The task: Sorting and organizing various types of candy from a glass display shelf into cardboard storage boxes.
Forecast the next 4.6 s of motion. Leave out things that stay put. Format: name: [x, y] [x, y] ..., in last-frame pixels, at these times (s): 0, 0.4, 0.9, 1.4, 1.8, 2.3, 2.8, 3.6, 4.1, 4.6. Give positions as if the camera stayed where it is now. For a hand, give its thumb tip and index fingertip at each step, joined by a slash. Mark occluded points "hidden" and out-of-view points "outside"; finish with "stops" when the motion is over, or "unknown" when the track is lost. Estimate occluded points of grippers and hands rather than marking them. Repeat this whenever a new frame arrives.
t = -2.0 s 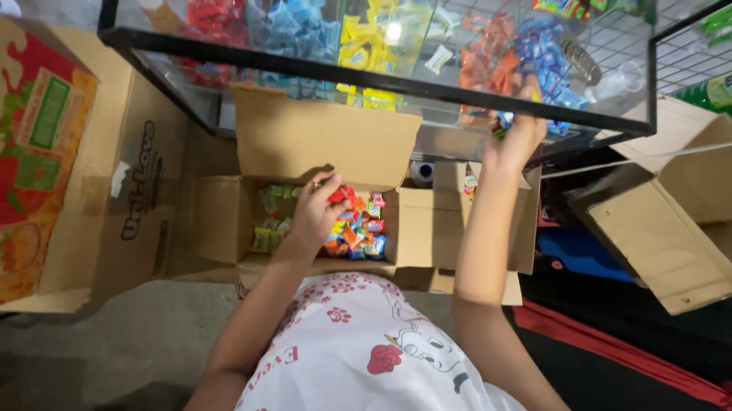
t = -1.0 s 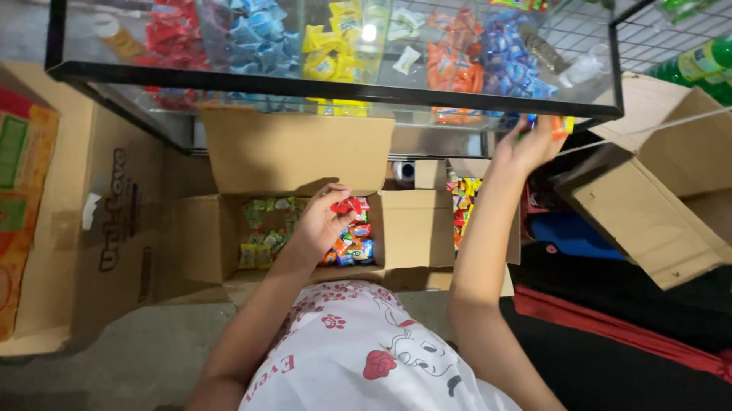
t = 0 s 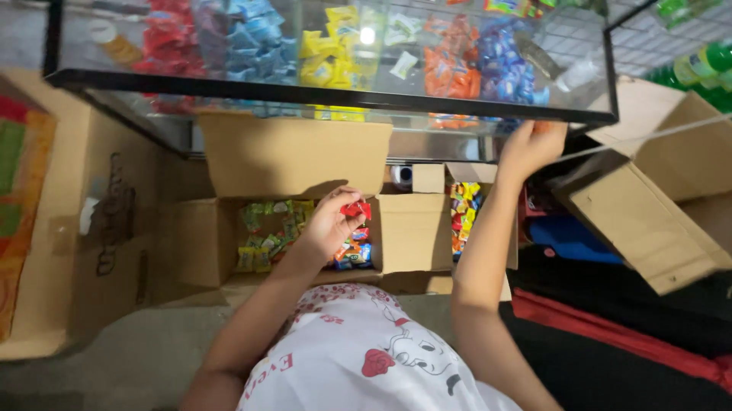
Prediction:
bunch of red wrapped candies: [355, 210] [287, 177] [264, 159] [178, 65] hidden hidden hidden hidden hidden hidden
handful of orange, yellow and green candies: [544, 126] [306, 140] [317, 146] [320, 165] [328, 166] [356, 172] [370, 178] outside [416, 62] [345, 213]
small green wrapped candy: hidden hidden [238, 172] [228, 143] [220, 119] [326, 157] [329, 142] [337, 111] [308, 49] outside
left hand: [351, 195]/[351, 193] [289, 181]/[282, 165] [260, 166]/[248, 150] [203, 69]/[183, 59] [223, 121]/[211, 96] [331, 171]/[329, 158] [357, 189]/[360, 155] [342, 127]/[337, 90] [311, 61]/[307, 28] outside
right hand: [526, 111]/[534, 112] [316, 142]/[309, 118] [317, 118]/[298, 128] [319, 148]/[298, 147] [333, 151]/[307, 148] [358, 169]/[356, 144] [357, 195]/[358, 177] outside [411, 67]/[402, 48] [341, 211]/[336, 203]

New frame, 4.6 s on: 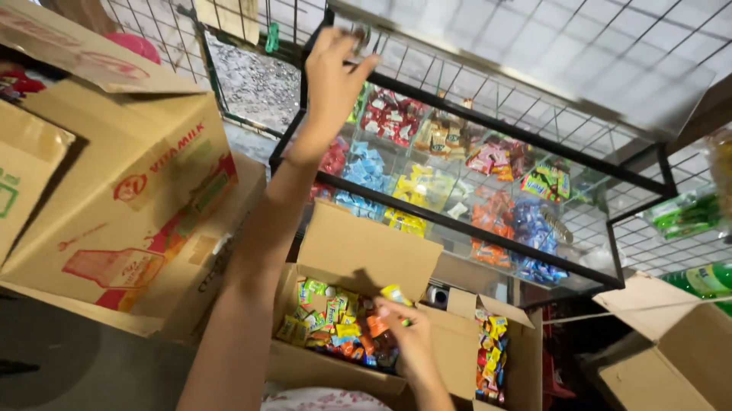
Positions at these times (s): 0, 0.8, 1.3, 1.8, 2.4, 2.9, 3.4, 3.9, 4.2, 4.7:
handful of orange, yellow and green candies: [388, 311] [380, 261] [381, 269] hidden hidden hidden hidden hidden hidden hidden
handful of blue, yellow and orange candies: hidden hidden hidden hidden [355, 312] [347, 284] [283, 251] [266, 254] [268, 255] [273, 256]
handful of red, green and orange candies: hidden hidden hidden hidden [377, 312] [386, 299] [333, 233] [313, 201] [313, 216] [319, 232]
left hand: [375, 58]/[362, 30] [373, 236]/[392, 238] [380, 250]/[391, 251] [359, 333]/[352, 314] [358, 334]/[362, 311] [353, 283]/[356, 281] [289, 242]/[288, 236] [267, 242]/[267, 237] [269, 244]/[270, 239] [272, 245]/[275, 240]
right hand: [386, 307]/[382, 300] [372, 264]/[374, 248] [393, 261]/[394, 255] [368, 330]/[397, 314] [359, 313]/[361, 316] [390, 292]/[381, 290] [333, 229]/[331, 231] [328, 182]/[320, 178] [320, 200]/[314, 192] [327, 214]/[317, 198]

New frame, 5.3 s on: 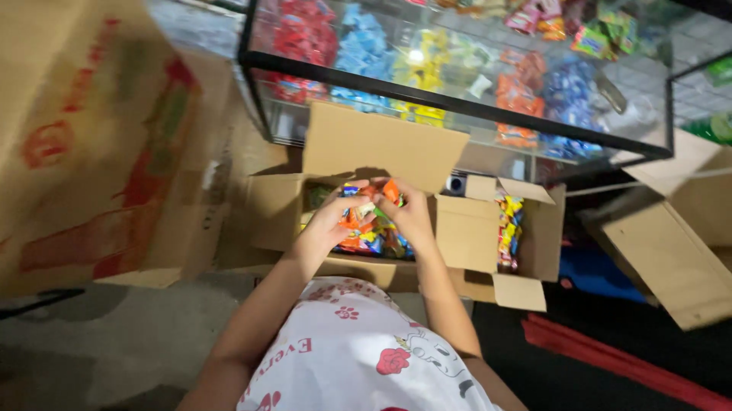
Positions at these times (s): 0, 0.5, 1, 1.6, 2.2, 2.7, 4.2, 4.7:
handful of blue, yellow and orange candies: [356, 205] [402, 191] [412, 194] [405, 196] [387, 195] [355, 189] [290, 140] [269, 43]
handful of red, green and orange candies: [392, 194] [525, 155] [551, 150] [493, 171] [429, 193] [406, 181] [344, 110] outside
left hand: [362, 197]/[365, 182] [416, 188]/[419, 172] [423, 190]/[425, 176] [416, 189]/[418, 174] [396, 181]/[401, 167] [360, 179]/[359, 163] [301, 119]/[296, 108] [254, 23]/[249, 9]
right hand: [377, 197]/[377, 182] [530, 153]/[531, 155] [578, 132]/[565, 138] [550, 112]/[558, 110] [415, 181]/[413, 179] [437, 162]/[405, 160] [344, 110]/[332, 93] outside

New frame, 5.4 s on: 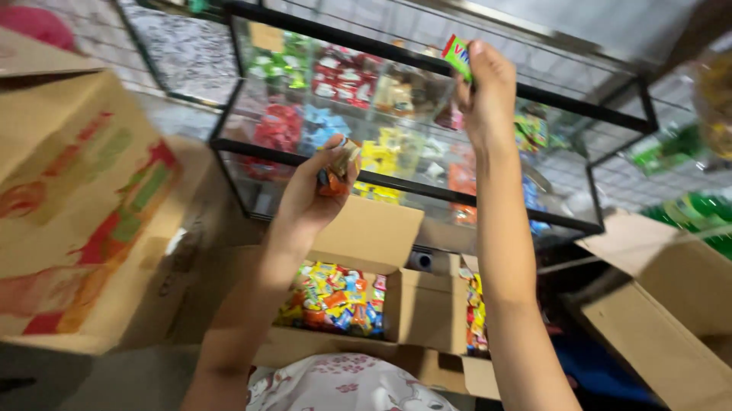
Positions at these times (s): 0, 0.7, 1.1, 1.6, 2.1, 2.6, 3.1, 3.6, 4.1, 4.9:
handful of blue, yellow and orange candies: [339, 169] [446, 129] [440, 109] [359, 92] [327, 84] [356, 52] [414, 27] [453, 34] [447, 100] [413, 243]
handful of red, green and orange candies: [460, 58] [559, 73] [488, 92] [400, 13] [353, 17] hidden hidden hidden hidden hidden
yellow wrapped candy: hidden hidden hidden hidden hidden hidden hidden [473, 34] [499, 139] [436, 245]
left hand: [334, 152]/[337, 139] [454, 125]/[456, 102] [463, 105]/[456, 83] [379, 88]/[375, 60] [332, 75]/[334, 49] [361, 45]/[365, 14] outside [463, 31]/outside [460, 112]/[455, 109] [427, 247]/[428, 243]
right hand: [470, 50]/[455, 47] [557, 87]/[572, 58] [496, 106]/[495, 94] [406, 37]/[403, 23] [367, 21]/[365, 16] [420, 24]/[421, 6] [439, 28]/[444, 18] [489, 22]/[493, 9] [510, 126]/[514, 120] [453, 243]/[456, 231]

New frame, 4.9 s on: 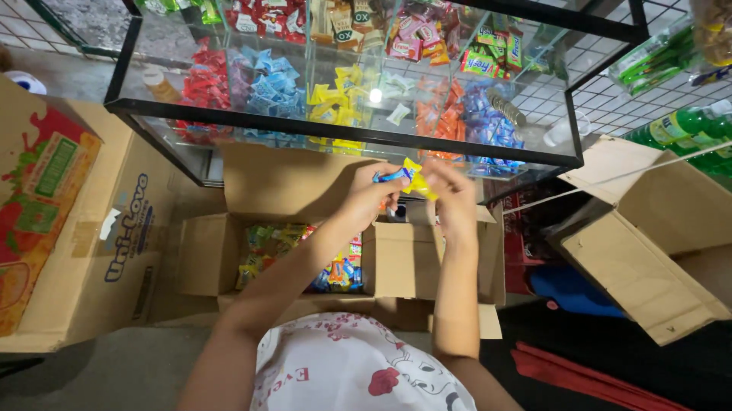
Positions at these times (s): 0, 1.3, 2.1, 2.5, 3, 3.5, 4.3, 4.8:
yellow wrapped candy: [416, 179] [337, 204] [373, 209] [534, 175] [392, 201] [358, 201] hidden hidden
orange wrapped candy: hidden hidden hidden hidden [385, 188] [350, 189] [431, 158] hidden
left hand: [406, 182]/[407, 177] [280, 135]/[276, 125] [357, 196]/[366, 176] [381, 226]/[394, 191] [387, 207]/[373, 201] [358, 212]/[347, 183] [358, 232]/[350, 207] [302, 298]/[290, 241]
right hand: [433, 174]/[436, 161] [347, 195]/[341, 190] [382, 194]/[381, 183] [546, 174]/[554, 168] [407, 198]/[405, 181] [367, 193]/[365, 189] [435, 157]/[448, 150] [326, 273]/[332, 238]

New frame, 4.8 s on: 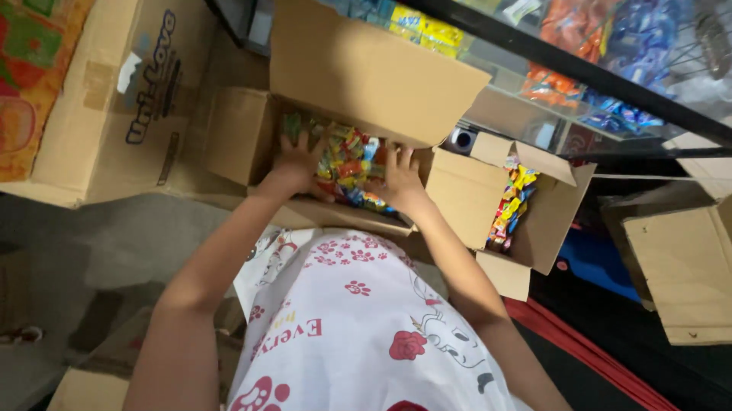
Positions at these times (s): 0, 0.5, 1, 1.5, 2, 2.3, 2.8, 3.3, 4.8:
handful of blue and yellow candies: hidden [352, 178] [402, 178] [404, 179] [452, 167] [556, 132] [586, 123] [494, 156] [516, 145]
handful of green, yellow and red candies: hidden [335, 163] [346, 151] [338, 138] [356, 151] [368, 155] [370, 151] [392, 162] [354, 175]
left hand: [326, 203]/[326, 137] [333, 194]/[341, 156] [355, 158]/[353, 145] [344, 151]/[343, 134] [370, 167]/[363, 150] [380, 168]/[371, 153] [377, 163]/[380, 148] [402, 162]/[400, 150] [357, 168]/[354, 145]
right hand: [361, 186]/[377, 148] [344, 192]/[344, 163] [401, 174]/[404, 136] [407, 171]/[406, 156] [453, 157]/[458, 142] [576, 115]/[562, 116] [617, 97]/[619, 85] [508, 129]/[516, 124] [527, 139]/[523, 129]

